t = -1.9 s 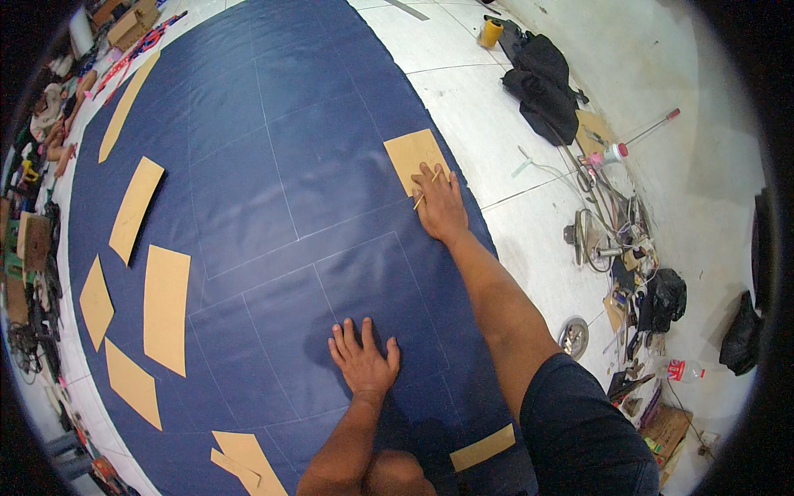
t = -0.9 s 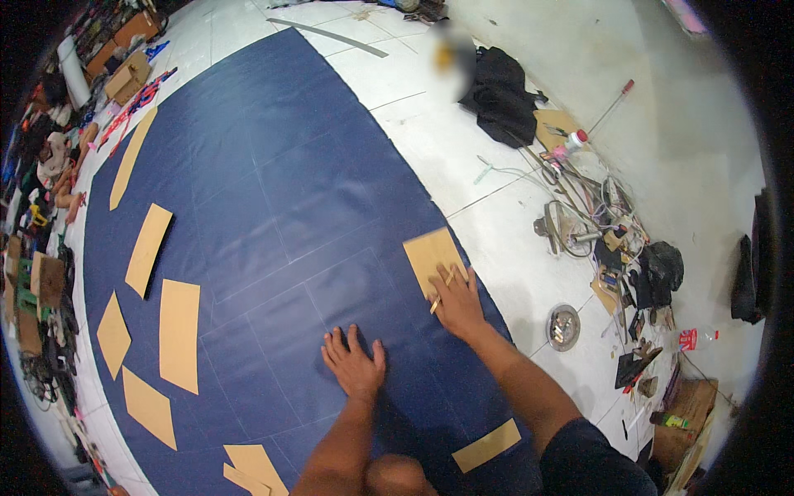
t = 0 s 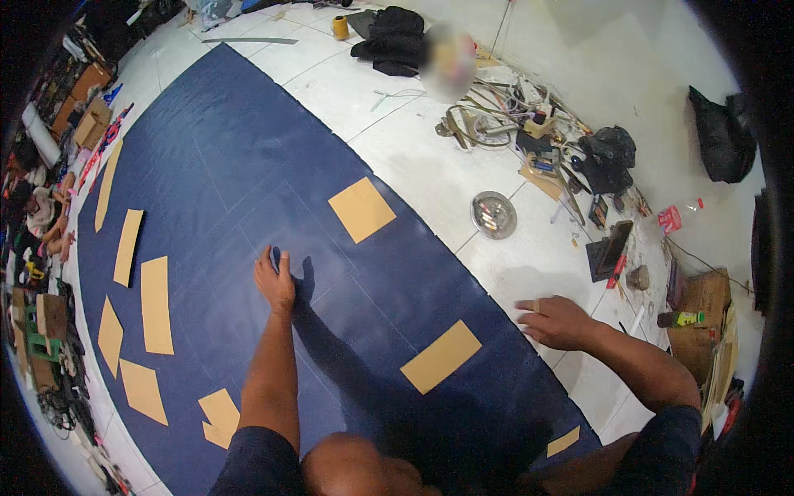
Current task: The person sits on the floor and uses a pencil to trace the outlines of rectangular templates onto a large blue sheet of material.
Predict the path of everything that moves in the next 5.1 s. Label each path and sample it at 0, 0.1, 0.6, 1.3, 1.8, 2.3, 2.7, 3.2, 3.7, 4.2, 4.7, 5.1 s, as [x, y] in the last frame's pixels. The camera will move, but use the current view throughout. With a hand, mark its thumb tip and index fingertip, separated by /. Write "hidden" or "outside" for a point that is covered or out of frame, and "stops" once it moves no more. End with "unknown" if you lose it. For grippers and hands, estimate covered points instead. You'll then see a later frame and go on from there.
large rectangular tan cardboard template: [440, 357] [440, 357] [440, 357] [447, 334] [449, 333] [452, 353] [451, 350] [443, 346] [450, 349] [443, 344] [379, 314] [346, 327]
small rectangular tan cardboard template: [563, 441] [563, 441] [563, 441] [563, 441] [563, 441] [563, 441] [563, 441] [563, 441] [563, 440] [564, 441] [582, 419] [582, 358]
thin yellow pencil: [536, 306] [572, 344] [562, 365] [575, 377] [578, 377] [579, 378] [578, 376] [617, 368] [571, 453] [578, 444] [597, 415] hidden
left hand: [287, 255]/[272, 248] [284, 259]/[270, 250] [393, 379]/[382, 355] [413, 359]/[391, 328] [403, 348]/[394, 339] [401, 362]/[406, 361] [401, 362]/[405, 358] [388, 363]/[395, 356] [401, 361]/[402, 346] [409, 353]/[398, 330] [343, 323]/[337, 321] [318, 340]/[309, 338]
right hand: [525, 335]/[521, 323] [562, 352]/[562, 340] [553, 365]/[552, 355] [569, 375]/[569, 368] [573, 374]/[574, 367] [572, 376]/[574, 369] [571, 376]/[572, 369] [612, 368]/[612, 362] [560, 447]/[568, 454] [562, 433]/[576, 437] [587, 411]/[596, 413] [587, 347]/[602, 343]

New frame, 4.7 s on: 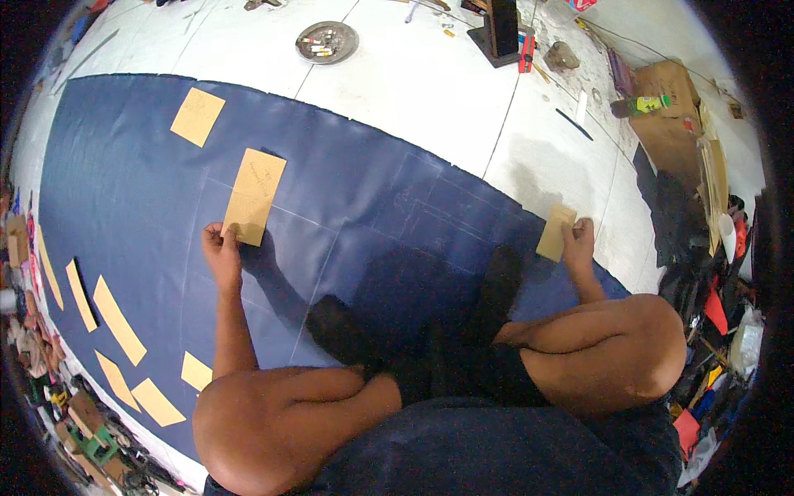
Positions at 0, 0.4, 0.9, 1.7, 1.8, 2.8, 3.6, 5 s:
large rectangular tan cardboard template: [254, 197] [239, 227] [225, 251] stops
small rectangular tan cardboard template: [556, 233] [506, 146] [457, 150] [367, 190] [366, 189] [370, 189] stops
thin yellow pencil: [577, 227] hidden hidden [410, 167] [408, 168] [412, 211] stops
left hand: [232, 225]/[226, 227] [225, 256]/[218, 258] [213, 278]/[203, 277] [364, 242]/[367, 214] [365, 241]/[367, 213] [365, 248]/[365, 220] [366, 250]/[365, 221] [218, 219]/[187, 207]
right hand: [563, 224]/[575, 224] [516, 137]/[535, 128] [477, 138]/[491, 122] [385, 181]/[403, 172] [386, 179]/[404, 169] [392, 217]/[407, 217] stops

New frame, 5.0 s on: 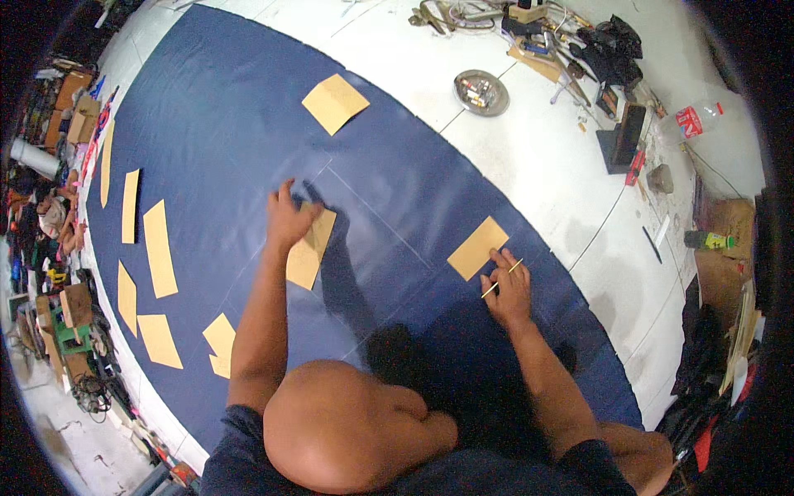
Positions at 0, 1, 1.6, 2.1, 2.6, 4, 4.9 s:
square tan cardboard template: [335, 104] [343, 101] [505, 182] [546, 189] stops
large rectangular tan cardboard template: [309, 246] [338, 120] [496, 176] [551, 190] stops
left hand: [317, 209]/[290, 183] [338, 112]/[304, 99] [492, 154]/[485, 141] [437, 263]/[439, 251] [460, 316]/[462, 272] [456, 314]/[460, 274] [470, 314]/[473, 267]

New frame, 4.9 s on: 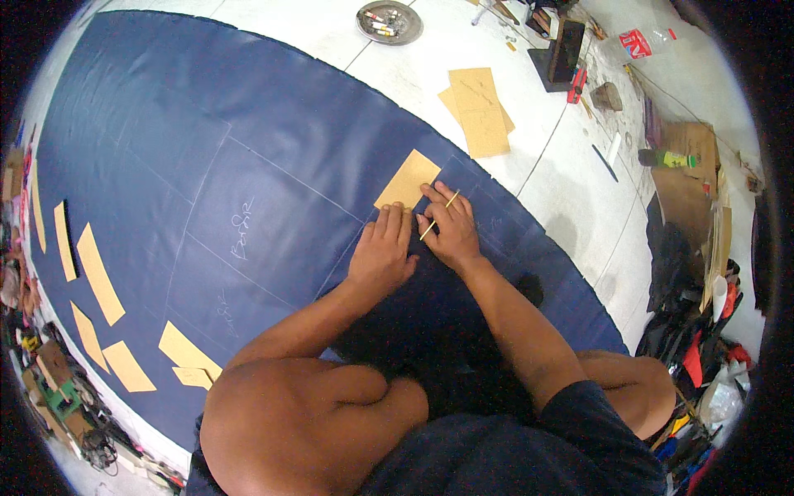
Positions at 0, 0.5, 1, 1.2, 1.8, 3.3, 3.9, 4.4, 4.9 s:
small rectangular tan cardboard template: [407, 184] [407, 184] [406, 184] [406, 185] [410, 183] [407, 186] [411, 181] [409, 181] [330, 172]
thin yellow pencil: [439, 216] [439, 217] [437, 217] [439, 215] [399, 200] [430, 153] [432, 151] [456, 175] [453, 180]
left hand: [413, 260]/[405, 209] [414, 258]/[402, 213] [412, 260]/[401, 213] [413, 258]/[402, 210] [423, 261]/[408, 216] [421, 243]/[411, 208] [405, 214]/[410, 192] [400, 213]/[404, 192] [340, 197]/[336, 175]
right hand: [422, 217]/[430, 216] [421, 218]/[429, 216] [420, 220]/[427, 216] [423, 214]/[427, 211] [392, 202]/[388, 197] [421, 158]/[420, 155] [426, 151]/[426, 149] [449, 176]/[451, 171] [439, 175]/[435, 170]

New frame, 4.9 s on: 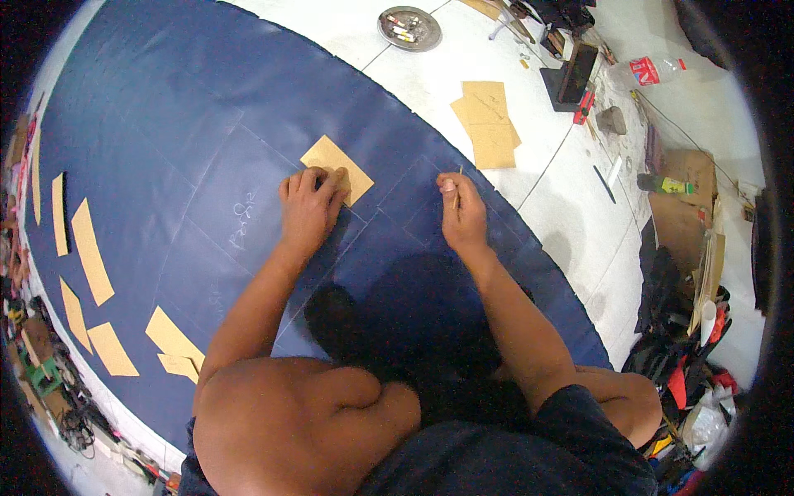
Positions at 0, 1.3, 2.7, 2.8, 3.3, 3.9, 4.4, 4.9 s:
small rectangular tan cardboard template: [337, 170] [377, 161] [370, 148] [350, 170] [346, 181] stops
thin yellow pencil: [458, 188] [397, 196] [387, 176] [373, 195] [428, 168] [403, 174] stops
left hand: [345, 195]/[343, 173] [322, 197]/[320, 179] [320, 195]/[314, 181] [324, 197]/[317, 181] [355, 207]/[336, 185] stops
right hand: [445, 182]/[441, 177] [384, 201]/[383, 191] [386, 182]/[374, 168] [374, 199]/[359, 184] [415, 171]/[415, 158] [381, 191]/[389, 167] stops

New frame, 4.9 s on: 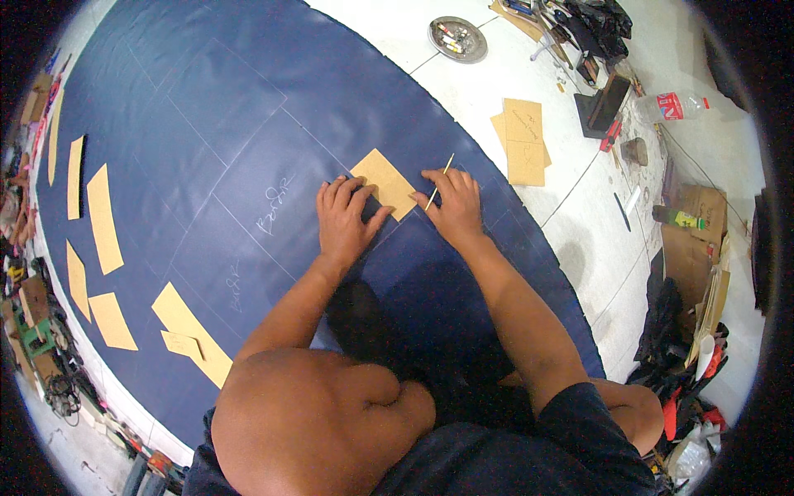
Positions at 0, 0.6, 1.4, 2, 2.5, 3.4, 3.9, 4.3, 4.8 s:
small rectangular tan cardboard template: [386, 185] [386, 185] [385, 185] [386, 185] [387, 189] [388, 186] [383, 186] [384, 185] [404, 177]
thin yellow pencil: [439, 182] [441, 181] [439, 179] [441, 180] [377, 158] [386, 142] [392, 160] [435, 202] [452, 206]
left hand: [388, 210]/[373, 188] [386, 210]/[371, 188] [387, 211]/[372, 189] [389, 213]/[378, 188] [381, 206]/[377, 181] [387, 208]/[386, 179] [386, 208]/[385, 176] [388, 208]/[386, 174] [405, 203]/[401, 178]
right hand: [415, 196]/[425, 173] [415, 195]/[428, 172] [415, 195]/[427, 172] [420, 190]/[429, 170] [367, 157]/[365, 155] [379, 146]/[380, 145] [392, 162]/[390, 160] [429, 203]/[427, 196] [444, 205]/[440, 191]

